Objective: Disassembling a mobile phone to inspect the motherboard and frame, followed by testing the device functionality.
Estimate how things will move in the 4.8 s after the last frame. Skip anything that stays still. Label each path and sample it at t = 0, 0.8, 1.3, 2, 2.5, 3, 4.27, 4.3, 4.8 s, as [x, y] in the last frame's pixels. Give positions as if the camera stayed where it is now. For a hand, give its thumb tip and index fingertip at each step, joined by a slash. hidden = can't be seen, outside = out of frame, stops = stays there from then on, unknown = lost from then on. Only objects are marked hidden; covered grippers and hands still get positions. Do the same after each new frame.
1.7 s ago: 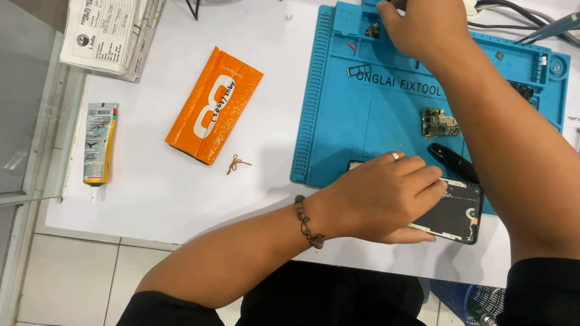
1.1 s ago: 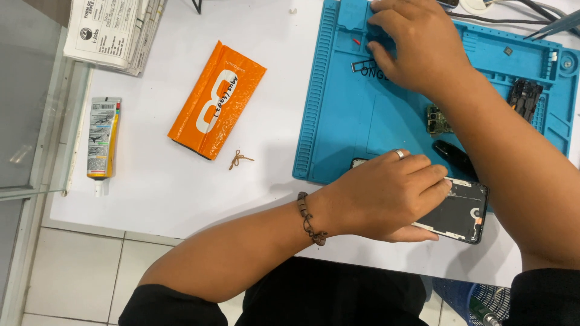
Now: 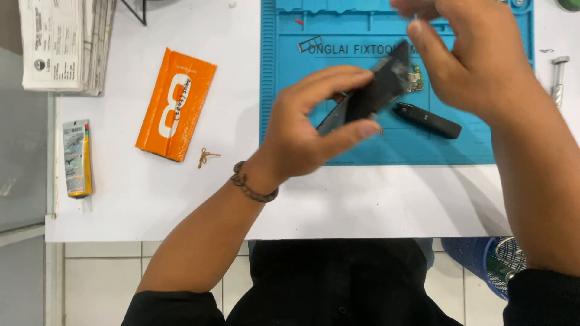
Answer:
black phone frame with screen: [370, 92] [355, 111] [354, 105] [301, 91] [313, 91] [305, 82] stops
green phone motherboard: [415, 79] [415, 79] [415, 79] [408, 79] [397, 98] [392, 115] [397, 125] stops
left hand: [371, 127]/[370, 80] [347, 90]/[377, 89] [346, 77]/[359, 83] [311, 52]/[299, 47] [318, 60]/[301, 54] [369, 106]/[370, 111] [379, 105]/[377, 118] stops
right hand: [419, 39]/[412, 4] [393, 100]/[391, 95] [398, 102]/[389, 92] [421, 89]/[433, 66] [430, 86]/[434, 96] [417, 108]/[419, 118] [420, 122]/[442, 114] [420, 122]/[441, 113] [418, 123]/[434, 112]

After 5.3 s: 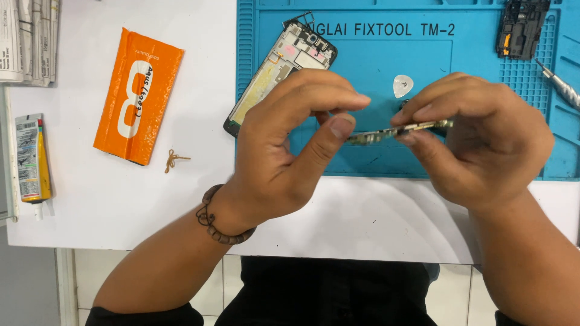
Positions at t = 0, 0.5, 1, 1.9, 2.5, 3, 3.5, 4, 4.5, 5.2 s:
green phone motherboard: [397, 132] [388, 118] [390, 121] [390, 123] [390, 124] [391, 126] [392, 128] [389, 127] stops
left hand: [343, 119]/[363, 111] [339, 119]/[346, 113] [342, 129]/[349, 114] [346, 133]/[354, 120] [345, 133]/[353, 121] [341, 132]/[351, 114] [342, 130]/[356, 117] [341, 131]/[351, 114] [348, 136]/[357, 117] [365, 148]/[359, 118]
right hand: [403, 127]/[426, 117] [429, 124]/[425, 107] [436, 119]/[425, 105] [437, 117]/[422, 106] [443, 117]/[423, 108] [448, 124]/[427, 115] [450, 131]/[434, 114] [444, 124]/[425, 114] [444, 124]/[423, 112] [441, 131]/[423, 115]

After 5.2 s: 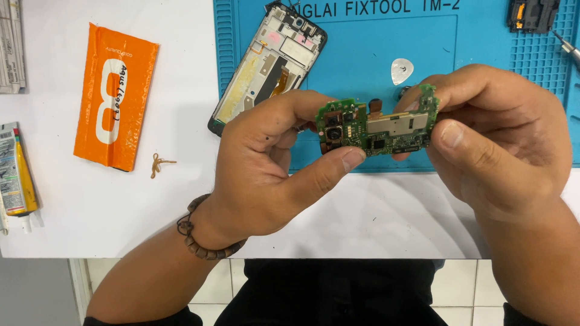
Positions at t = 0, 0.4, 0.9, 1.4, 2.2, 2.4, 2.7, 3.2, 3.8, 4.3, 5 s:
green phone motherboard: [377, 128] [374, 130] [386, 135] [383, 132] [389, 129] [392, 126] [392, 124] [394, 120] [395, 117] [397, 115] [386, 109]
left hand: [355, 155]/[347, 120] [356, 151]/[344, 132] [377, 193]/[359, 75] [374, 189]/[355, 99] [377, 189]/[363, 105] [373, 182]/[361, 95] [368, 174]/[361, 101] [367, 172]/[360, 95] [363, 170]/[361, 104] [364, 162]/[358, 114] [338, 125]/[345, 105]
right hand: [443, 130]/[422, 111] [433, 143]/[421, 113] [422, 127]/[414, 107] [426, 128]/[414, 106] [411, 134]/[422, 105] [416, 129]/[423, 101] [423, 126]/[427, 97] [429, 118]/[427, 88] [430, 108]/[426, 79] [431, 104]/[432, 78] [408, 101]/[412, 79]

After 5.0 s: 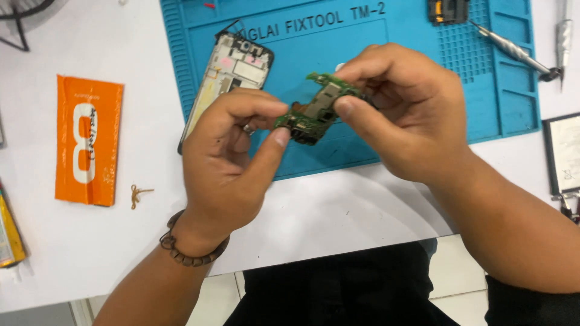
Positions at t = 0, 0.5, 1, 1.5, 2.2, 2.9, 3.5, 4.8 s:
green phone motherboard: [319, 109] [320, 107] [315, 109] [320, 108] [323, 108] [325, 95] [318, 100] [314, 97]
left hand: [279, 129]/[280, 110] [281, 130]/[282, 106] [281, 130]/[283, 101] [290, 139]/[286, 105] [284, 135]/[283, 103] [285, 132]/[287, 130] [282, 130]/[274, 145] [282, 130]/[272, 144]
right hand: [339, 99]/[337, 79] [342, 95]/[340, 77] [340, 94]/[337, 77] [347, 91]/[344, 71] [350, 91]/[355, 73] [353, 83]/[359, 67] [346, 91]/[352, 78] [343, 96]/[353, 88]

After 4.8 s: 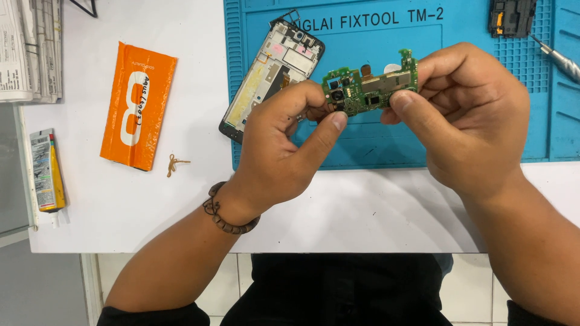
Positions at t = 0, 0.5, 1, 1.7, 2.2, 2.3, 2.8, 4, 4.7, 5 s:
green phone motherboard: [371, 89] [368, 90] [364, 96] [378, 91] [375, 91] [370, 90] [367, 103] [362, 107] [360, 110] [362, 111]
left hand: [337, 115]/[323, 128] [339, 122]/[320, 133] [339, 121]/[315, 135] [341, 130]/[333, 136] [337, 134]/[335, 127] [332, 131]/[334, 100] [350, 147]/[339, 72] [359, 152]/[342, 88] [363, 153]/[348, 92] [366, 154]/[353, 94]
right hand: [396, 93]/[408, 86] [393, 95]/[406, 88] [388, 104]/[405, 97] [406, 96]/[417, 92] [400, 97]/[414, 97] [398, 97]/[411, 96] [396, 99]/[393, 82] [402, 167]/[462, 120] [385, 135]/[422, 144] [391, 120]/[406, 148]

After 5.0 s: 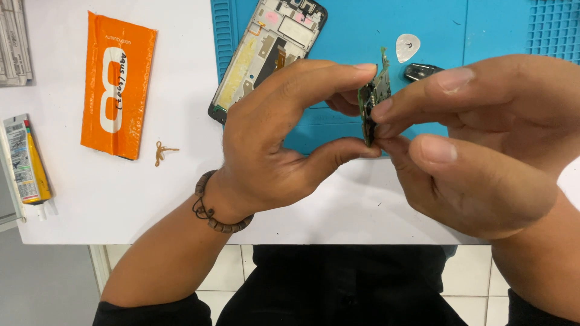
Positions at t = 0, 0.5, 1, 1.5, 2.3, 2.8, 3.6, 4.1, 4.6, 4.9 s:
green phone motherboard: [374, 98] [378, 100] [376, 99] [373, 101] [377, 101] [372, 103] [380, 104] [373, 109] [373, 117] [373, 117]
left hand: [377, 150]/[364, 76] [376, 150]/[370, 78] [377, 151]/[361, 72] [376, 152]/[361, 78] [375, 157]/[362, 76] [374, 154]/[360, 77] [377, 159]/[369, 81] [372, 165]/[364, 79] [374, 167]/[371, 86] [373, 168]/[372, 89]
right hand: [408, 107]/[430, 146] [402, 113]/[403, 146] [445, 167]/[482, 89] [408, 110]/[423, 151] [421, 165]/[480, 92] [415, 113]/[423, 158] [405, 107]/[446, 141] [397, 144]/[481, 127] [391, 125]/[465, 138] [398, 125]/[445, 145]

